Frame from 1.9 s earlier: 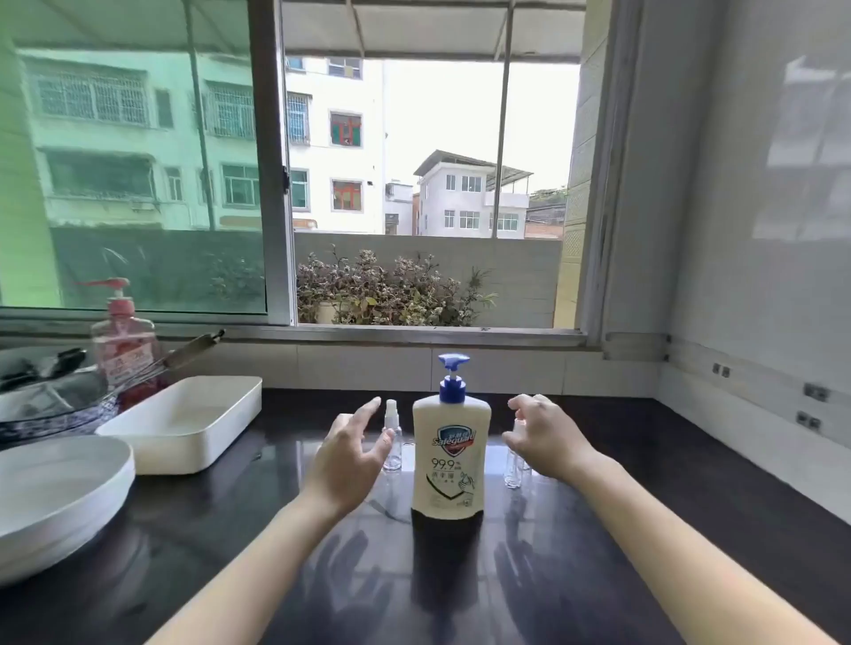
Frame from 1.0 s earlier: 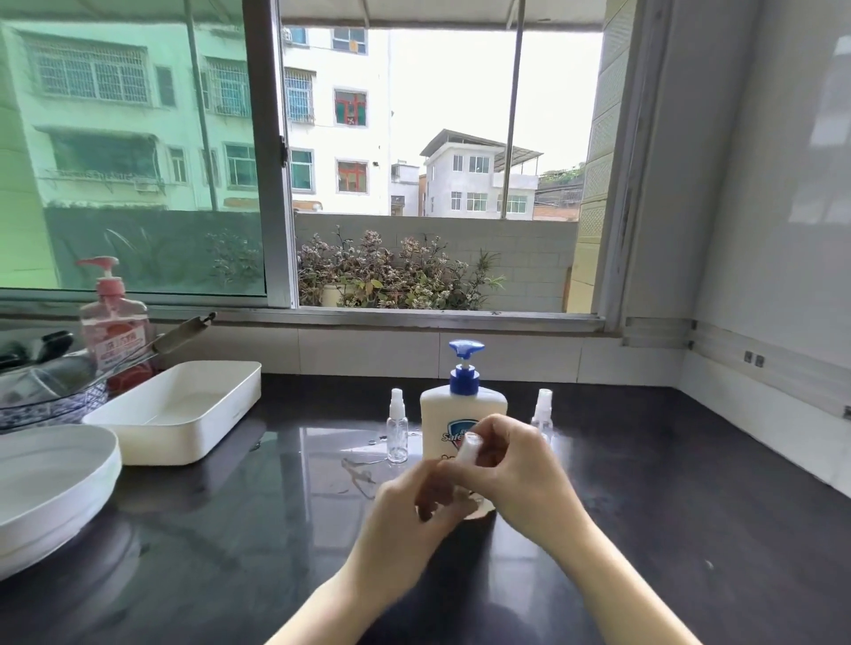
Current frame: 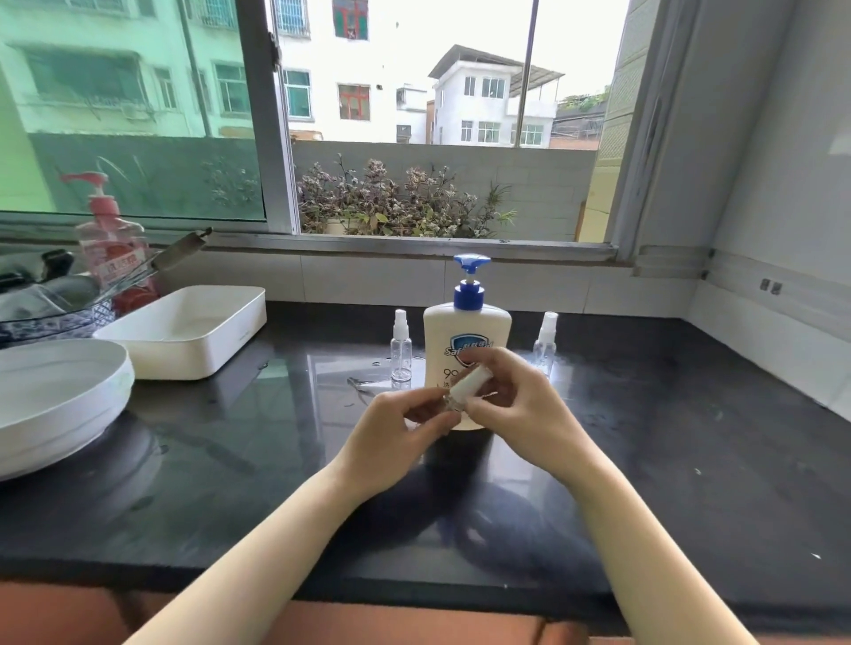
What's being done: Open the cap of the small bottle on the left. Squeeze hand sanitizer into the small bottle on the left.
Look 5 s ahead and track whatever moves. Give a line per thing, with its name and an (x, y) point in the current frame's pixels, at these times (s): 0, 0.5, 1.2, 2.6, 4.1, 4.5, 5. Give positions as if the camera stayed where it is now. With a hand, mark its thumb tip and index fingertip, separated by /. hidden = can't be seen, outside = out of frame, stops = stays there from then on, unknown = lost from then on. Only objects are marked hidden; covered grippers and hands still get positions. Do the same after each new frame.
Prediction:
slim clear small bottle: (439, 412) (439, 410) (409, 360) (431, 282) (421, 274) stops
white spray cap with short tube: (471, 384) (476, 388) (556, 448) (551, 413) stops
left hand: (457, 415)/(464, 388) (458, 418)/(464, 396) (419, 366)/(413, 342) (445, 281)/(428, 263) (440, 273)/(431, 245) stops
right hand: (456, 400)/(455, 360) (458, 408)/(459, 370) (534, 458)/(535, 439) (465, 255)/(453, 258) (483, 247)/(463, 257) (477, 269)/(460, 260) (476, 265)/(461, 260)

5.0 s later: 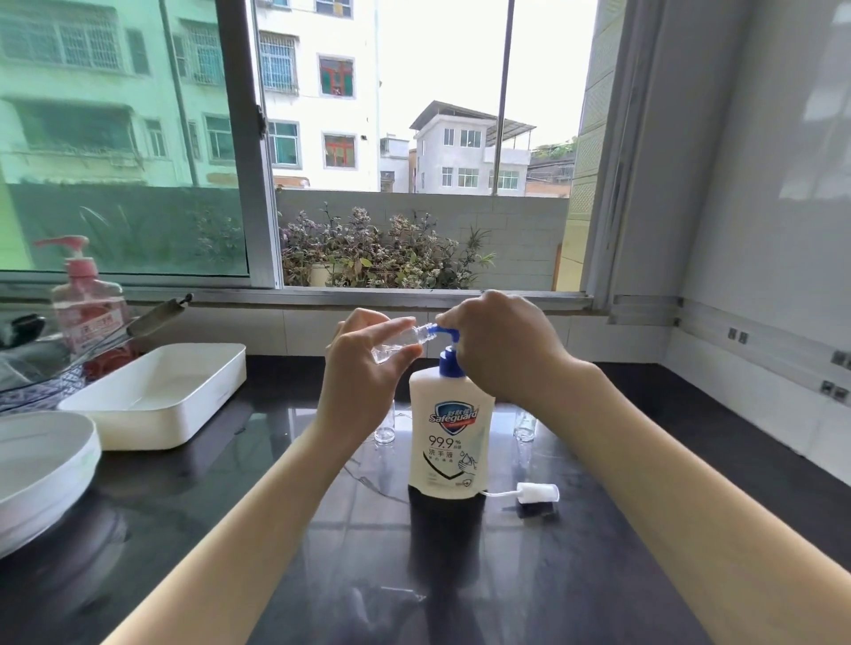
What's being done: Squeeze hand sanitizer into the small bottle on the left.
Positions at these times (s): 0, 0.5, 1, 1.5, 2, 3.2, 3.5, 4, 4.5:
right hand: (455, 333)/(440, 327) (470, 344)/(449, 318) (471, 348)/(453, 333) (470, 352)/(456, 351) (469, 348)/(452, 349) (467, 323)/(455, 334) (467, 328)/(454, 331) (468, 321)/(455, 328) (467, 325)/(450, 324)

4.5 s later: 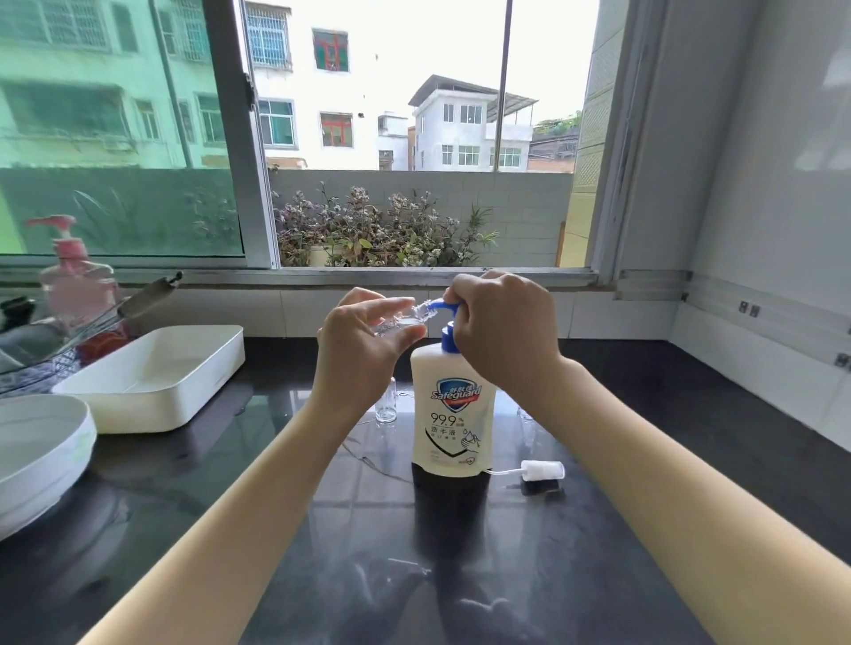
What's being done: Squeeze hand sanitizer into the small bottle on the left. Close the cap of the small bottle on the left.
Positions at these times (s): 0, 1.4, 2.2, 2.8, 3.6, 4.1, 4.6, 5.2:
slim clear small bottle: (403, 318) (405, 332) (409, 327) (405, 367) (462, 480) (463, 482) (467, 494) (465, 496)
white spray cap with short tube: (541, 471) (541, 471) (541, 471) (541, 471) (538, 456) (524, 421) (478, 455) (472, 460)
left hand: (426, 321)/(411, 292) (430, 332)/(411, 303) (431, 324)/(410, 297) (418, 370)/(401, 354) (468, 489)/(457, 459) (473, 491)/(464, 462) (477, 498)/(473, 473) (477, 495)/(476, 478)
right hand: (468, 299)/(451, 299) (469, 311)/(451, 307) (474, 308)/(453, 299) (523, 351)/(508, 330) (514, 459)/(506, 441) (505, 435)/(502, 415) (481, 469)/(461, 461) (480, 474)/(473, 456)

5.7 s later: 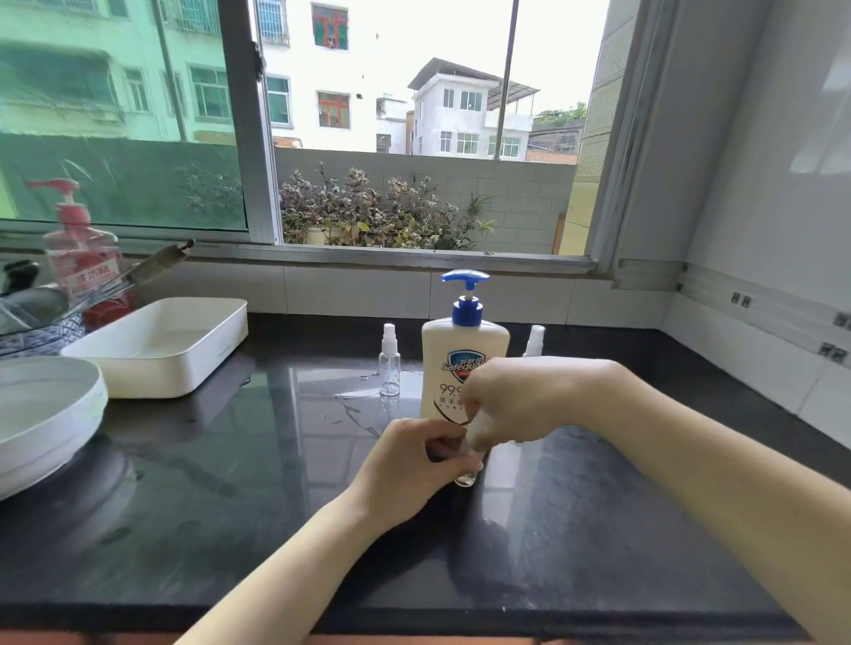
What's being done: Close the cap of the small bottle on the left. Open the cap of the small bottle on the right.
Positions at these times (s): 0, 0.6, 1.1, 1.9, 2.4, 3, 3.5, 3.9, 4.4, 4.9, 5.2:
slim clear small bottle: (467, 467) (467, 466) (466, 463) (596, 413) stops
white spray cap with short tube: (473, 432) (474, 424) (475, 417) (607, 378) stops
round clear small bottle: (534, 369) (534, 369) (534, 369) (534, 369) (534, 369) (530, 343) (462, 448) (464, 452) (460, 447) (449, 441) (445, 441)
white spray cap with long tube: (536, 339) (536, 339) (536, 339) (536, 339) (536, 339) (547, 304) (469, 393) (477, 405) (484, 399) (485, 408) (482, 408)
left hand: (478, 463)/(477, 445) (475, 461)/(475, 444) (475, 464)/(469, 449) (454, 430)/(462, 412) (450, 430)/(463, 413) (458, 433)/(465, 413) (480, 445)/(470, 418) (467, 445)/(477, 417) (471, 438)/(475, 414) (471, 441)/(473, 408) (466, 435)/(473, 401)
right hand: (463, 444)/(486, 432) (458, 442)/(480, 424) (460, 427)/(474, 426) (589, 381)/(612, 401) (531, 326)/(553, 295) (525, 308)/(551, 282) (442, 412)/(464, 374) (462, 422)/(462, 412) (451, 422)/(476, 411) (466, 423)/(461, 412) (464, 412)/(463, 412)

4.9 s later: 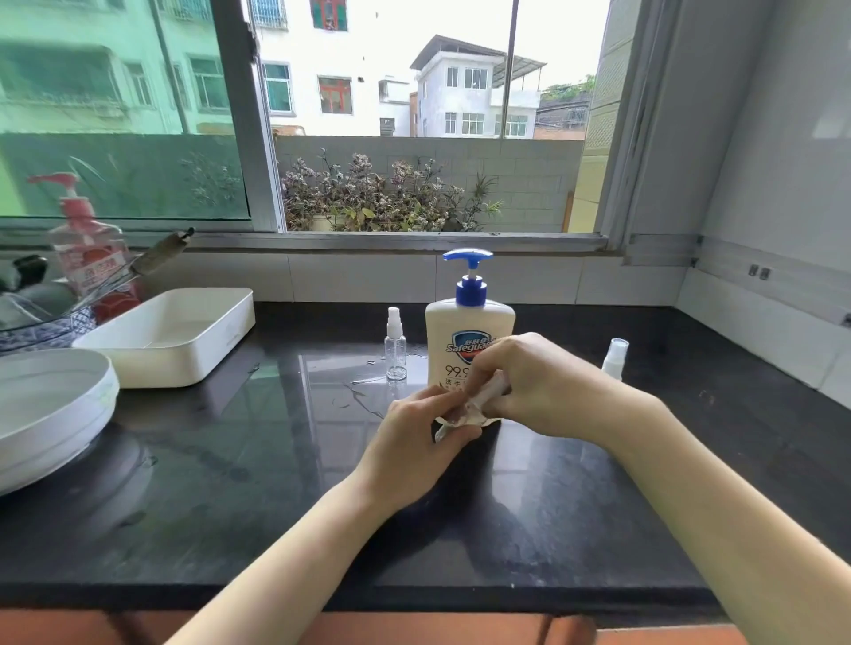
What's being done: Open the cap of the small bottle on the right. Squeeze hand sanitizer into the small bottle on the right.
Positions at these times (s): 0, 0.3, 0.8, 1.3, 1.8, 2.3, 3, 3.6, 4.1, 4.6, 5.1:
round clear small bottle: (453, 422) (449, 422) (414, 370) (426, 370) (414, 324) (420, 285) (415, 286) stops
white spray cap with long tube: (491, 388) (488, 388) (528, 404) (508, 446) stops
blue sanitizer pump head: (469, 255) (469, 255) (469, 255) (469, 255) (469, 255) (469, 256) (464, 262) (464, 274) (461, 272) stops
left hand: (477, 422)/(479, 389) (473, 416)/(479, 382) (424, 369)/(419, 345) (445, 374)/(423, 337) (435, 328)/(417, 300) (443, 282)/(416, 256) (439, 286)/(414, 251) (437, 288)/(423, 261) stops
right hand: (472, 404)/(466, 393) (470, 393)/(469, 393) (509, 415)/(508, 401) (488, 450)/(489, 429) (505, 270)/(498, 266) (483, 261)/(459, 245) (481, 273)/(455, 254) (481, 272)/(454, 263) (479, 269)/(452, 261) (480, 277)/(456, 261) (476, 263)/(451, 255)

